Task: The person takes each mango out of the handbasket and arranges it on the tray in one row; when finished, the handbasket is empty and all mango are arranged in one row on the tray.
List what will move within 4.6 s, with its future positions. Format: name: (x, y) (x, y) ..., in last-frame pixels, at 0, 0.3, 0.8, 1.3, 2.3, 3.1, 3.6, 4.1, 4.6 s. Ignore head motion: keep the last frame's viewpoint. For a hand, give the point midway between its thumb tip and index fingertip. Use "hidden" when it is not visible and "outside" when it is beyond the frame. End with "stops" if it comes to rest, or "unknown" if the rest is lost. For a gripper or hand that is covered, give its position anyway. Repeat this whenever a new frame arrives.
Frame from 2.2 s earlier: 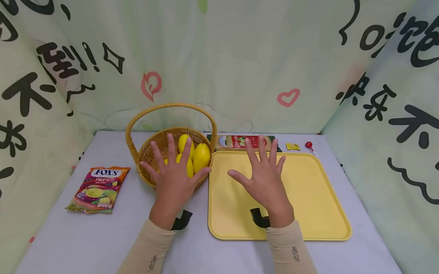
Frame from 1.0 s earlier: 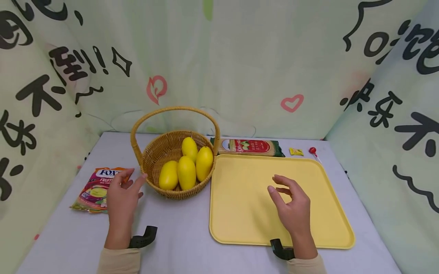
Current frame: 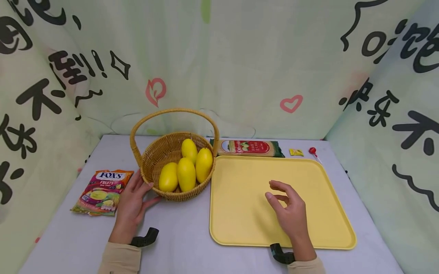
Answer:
right hand: (274, 186) (273, 186) (274, 184) (250, 178) (189, 164) (185, 170) stops

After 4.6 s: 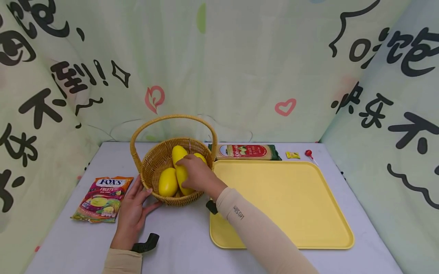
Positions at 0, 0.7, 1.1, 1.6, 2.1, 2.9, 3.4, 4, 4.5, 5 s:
yellow mango: (185, 179) (187, 175) (196, 172) (204, 176) (216, 184) (229, 189) (232, 187) (225, 189) (223, 192) (223, 193)
right hand: (187, 174) (190, 167) (198, 165) (210, 169) (221, 178) (235, 183) (239, 180) (232, 181) (229, 184) (228, 185)

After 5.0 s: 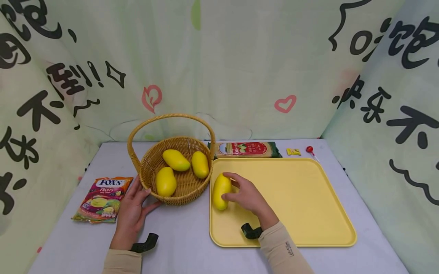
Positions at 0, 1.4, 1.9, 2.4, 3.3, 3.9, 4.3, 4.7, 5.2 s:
yellow mango: (222, 192) (231, 194) (233, 194) (230, 200) stops
right hand: (228, 184) (236, 183) (240, 184) (245, 182) (206, 165) (195, 161) (195, 162) (199, 169) (201, 173)

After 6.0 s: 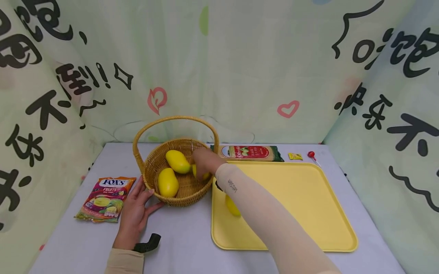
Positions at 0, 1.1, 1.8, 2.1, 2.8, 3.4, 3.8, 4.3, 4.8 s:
yellow mango: (199, 168) (194, 165) (202, 168) (210, 173) (232, 185) (241, 183) (250, 182) (256, 184) (258, 185)
right hand: (202, 169) (197, 168) (207, 172) (215, 176) (236, 189) (247, 188) (254, 187) (260, 187) (262, 187)

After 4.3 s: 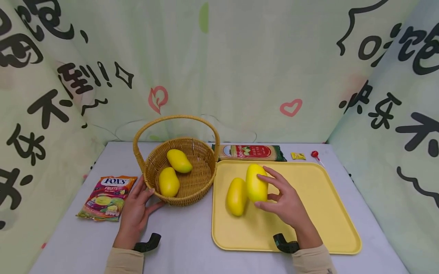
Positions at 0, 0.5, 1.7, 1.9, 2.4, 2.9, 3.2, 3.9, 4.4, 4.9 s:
yellow mango: (257, 184) (259, 185) (260, 192) (260, 194) (259, 195) (260, 197) (261, 197) (264, 198) (261, 193) (261, 193)
right hand: (261, 187) (263, 187) (263, 193) (262, 195) (261, 196) (261, 197) (263, 196) (266, 195) (270, 186) (239, 171)

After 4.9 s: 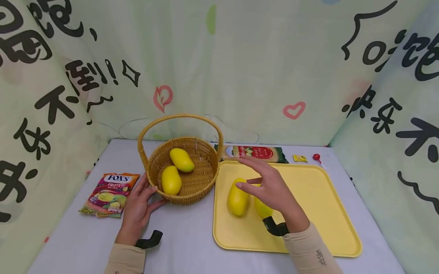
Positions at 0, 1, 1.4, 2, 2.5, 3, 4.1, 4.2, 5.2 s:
right hand: (242, 171) (190, 159) (182, 154) (180, 162) (181, 165) (182, 167) (179, 164) (178, 164) (186, 163)

